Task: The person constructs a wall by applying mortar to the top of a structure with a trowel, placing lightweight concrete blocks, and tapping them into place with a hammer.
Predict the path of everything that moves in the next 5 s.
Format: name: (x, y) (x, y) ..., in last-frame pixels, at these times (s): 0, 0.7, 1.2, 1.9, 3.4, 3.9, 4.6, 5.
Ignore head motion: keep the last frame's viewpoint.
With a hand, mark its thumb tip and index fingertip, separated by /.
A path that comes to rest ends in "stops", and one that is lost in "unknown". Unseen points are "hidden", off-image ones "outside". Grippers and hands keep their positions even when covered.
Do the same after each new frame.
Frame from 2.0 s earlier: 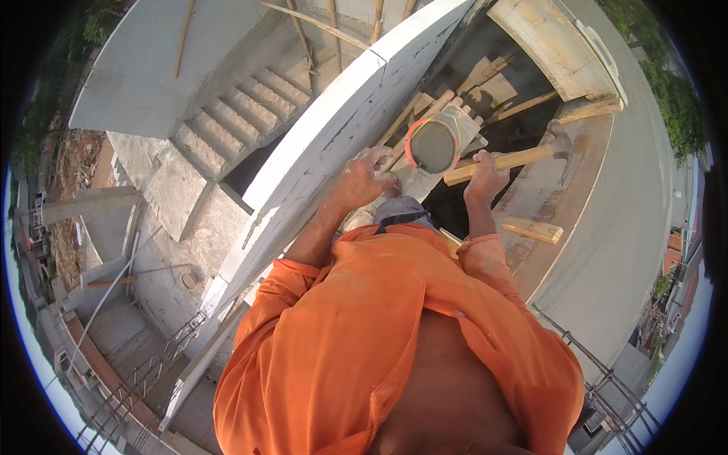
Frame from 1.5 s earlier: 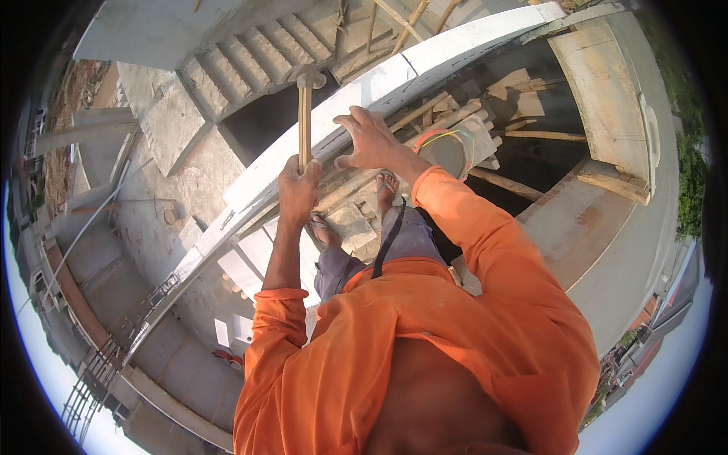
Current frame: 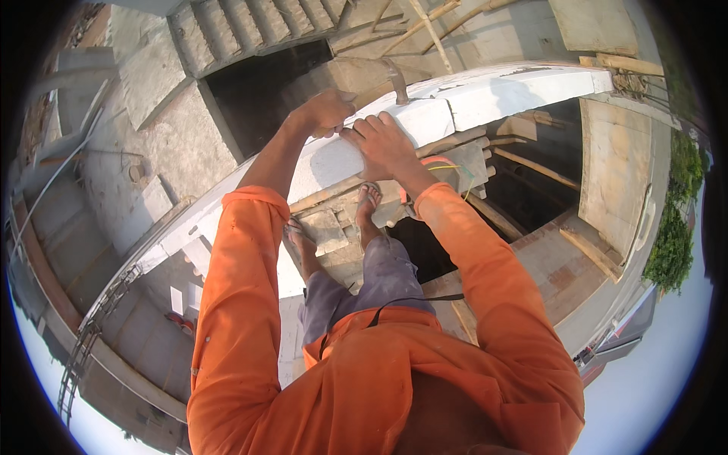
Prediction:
claw hammer with wooden handle: (375, 91) (250, 248) (274, 226) (282, 205) (187, 192) (213, 172) (176, 236) (244, 233)
left hand: (350, 114)/(345, 123) (272, 257)/(275, 260) (291, 240)/(294, 245) (297, 226)/(295, 221) (186, 191)/(192, 194) (211, 181)/(214, 183) (189, 256)/(181, 247) (260, 249)/(256, 251)
right hand: (363, 162)/(345, 134) (367, 163)/(350, 131) (366, 164)/(351, 127) (317, 176)/(293, 138) (330, 181)/(311, 149) (328, 184)/(306, 152) (326, 182)/(306, 151) (318, 184)/(298, 152)

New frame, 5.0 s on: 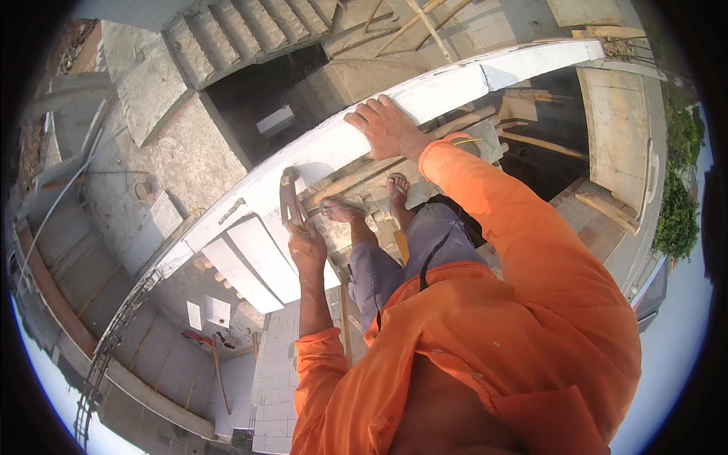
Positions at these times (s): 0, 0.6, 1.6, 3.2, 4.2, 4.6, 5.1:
claw hammer with wooden handle: (292, 205) (303, 188) (329, 176) (295, 197) (261, 227) stops
left hand: (311, 220)/(305, 224) (317, 204)/(306, 207) (346, 198)/(335, 201) (310, 216)/(301, 223) (265, 226)/(274, 229) (259, 225)/(271, 228) (261, 216)/(273, 217)
right hand: (371, 148)/(352, 117) (368, 147)/(349, 118) (401, 126)/(387, 93) (402, 130)/(390, 93) (410, 124)/(400, 86) (415, 120)/(403, 81) (425, 118)/(412, 73)

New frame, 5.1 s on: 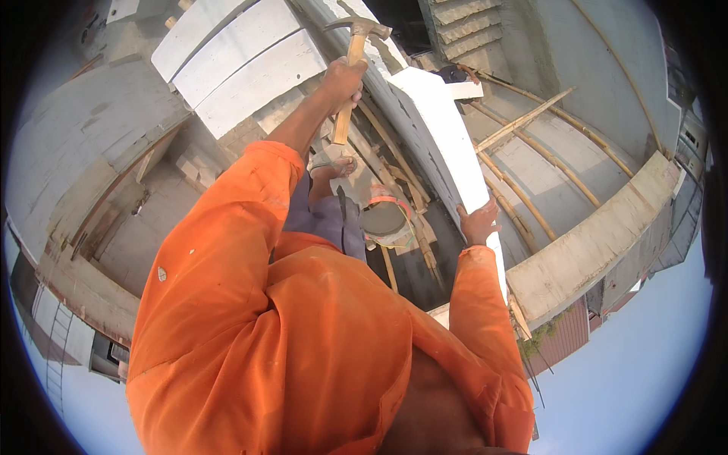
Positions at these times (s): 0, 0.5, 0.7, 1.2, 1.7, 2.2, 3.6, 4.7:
claw hammer with wooden handle: (353, 63) (358, 71) (362, 72) (359, 75) (417, 122) (439, 143) (225, 163) (368, 157)
left hand: (374, 69)/(368, 80) (373, 73)/(364, 84) (375, 75)/(367, 85) (383, 113)/(369, 106) (419, 162)/(413, 149) (442, 187)/(439, 174) (217, 182)/(218, 183) (347, 189)/(359, 174)
right hand: (459, 208)/(493, 197) (456, 207)/(490, 197) (456, 207)/(488, 198) (449, 195)/(478, 184) (469, 183)/(485, 174) (455, 201)/(491, 198) (448, 166)/(487, 156) (357, 204)/(352, 192)

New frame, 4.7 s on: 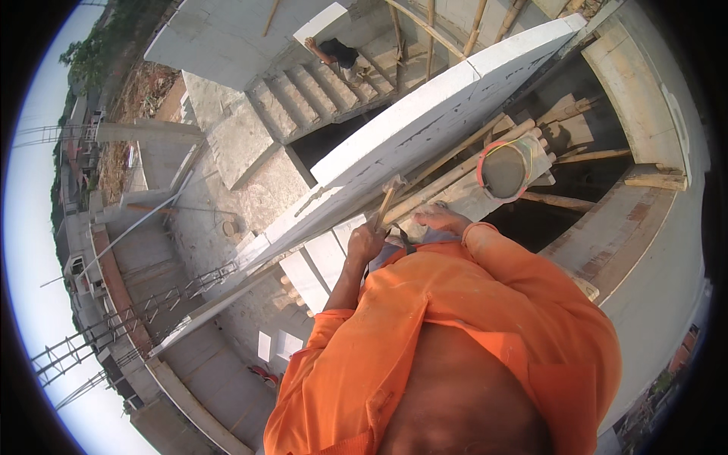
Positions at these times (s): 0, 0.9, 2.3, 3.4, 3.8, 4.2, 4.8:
claw hammer with wooden handle: (384, 205) (546, 285) (506, 279) hidden hidden hidden hidden
left hand: (384, 229)/(380, 218) (391, 208)/(393, 200) (367, 223)/(366, 223) (411, 189)/(410, 189) (385, 208)/(384, 206) (367, 222)/(367, 224) (372, 225)/(372, 228)
right hand: (415, 217)/(416, 217) (540, 286)/(542, 287) (527, 321)/(522, 312) (535, 232)/(534, 234) (514, 249)/(513, 249) (506, 251)/(506, 251) (506, 248)/(506, 250)

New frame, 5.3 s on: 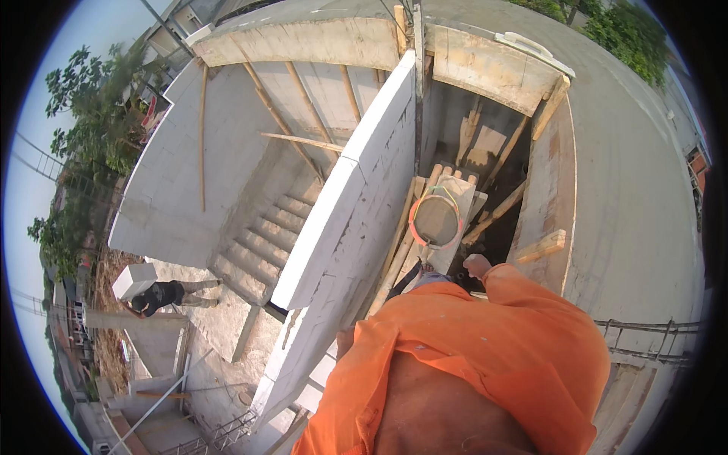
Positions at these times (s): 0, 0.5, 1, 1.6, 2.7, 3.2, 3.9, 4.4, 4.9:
left hand: (353, 332)/(354, 334) (350, 329)/(351, 332) (350, 328)/(350, 331) (345, 325)/(344, 328) (365, 293)/(366, 294) (371, 286)/(373, 288) (352, 285)/(355, 287) (392, 173)/(389, 176) (403, 47)/(402, 51)
right hand: (465, 266)/(468, 269) (466, 268)/(468, 270) (465, 267)/(467, 268) (469, 268)/(470, 266) (491, 254)/(491, 255) (501, 251)/(499, 253) (505, 196)/(503, 198) (472, 45)/(474, 40) (464, 33)/(472, 30)

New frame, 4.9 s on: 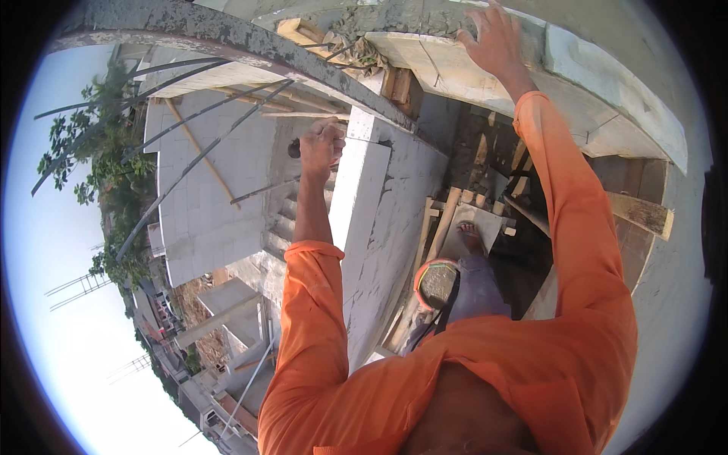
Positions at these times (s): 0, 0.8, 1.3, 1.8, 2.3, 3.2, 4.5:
crumpled brown paper wad: (362, 55) (362, 55) (362, 55) (370, 59) (347, 63) (312, 102) (326, 248)
left hand: (334, 126)/(339, 122) (346, 112)/(350, 112) (343, 66)/(355, 61) (357, 70)/(356, 68) (340, 86)/(341, 84) (325, 107)/(323, 117) (349, 291)/(344, 290)
right hand: (465, 32)/(485, 13) (457, 37)/(466, 15) (457, 37)/(465, 17) (465, 37)/(476, 17) (454, 40)/(465, 19) (456, 39)/(468, 18) (468, 33)/(490, 12)

